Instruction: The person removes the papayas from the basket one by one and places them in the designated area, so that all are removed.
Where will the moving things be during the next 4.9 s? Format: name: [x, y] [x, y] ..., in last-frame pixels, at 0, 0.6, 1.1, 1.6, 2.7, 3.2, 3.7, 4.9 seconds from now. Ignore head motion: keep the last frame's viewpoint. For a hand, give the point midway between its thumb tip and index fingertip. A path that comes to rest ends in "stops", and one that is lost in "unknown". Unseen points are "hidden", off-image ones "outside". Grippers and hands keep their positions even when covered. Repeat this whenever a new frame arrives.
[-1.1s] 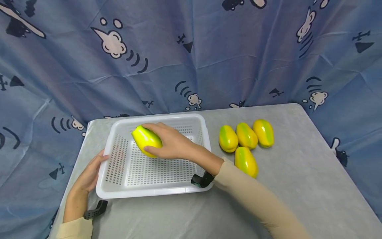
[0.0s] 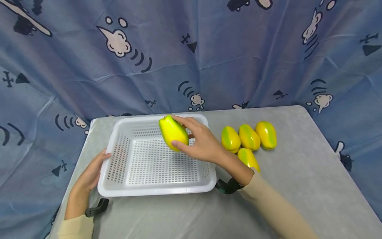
yellow-green papaya: [174, 133] [187, 133] [198, 134] [208, 136] [238, 141] [249, 143] [263, 148] [271, 160]
right hand: [179, 130] [192, 129] [204, 129] [215, 131] [246, 137] [259, 138] [273, 143] [279, 154]

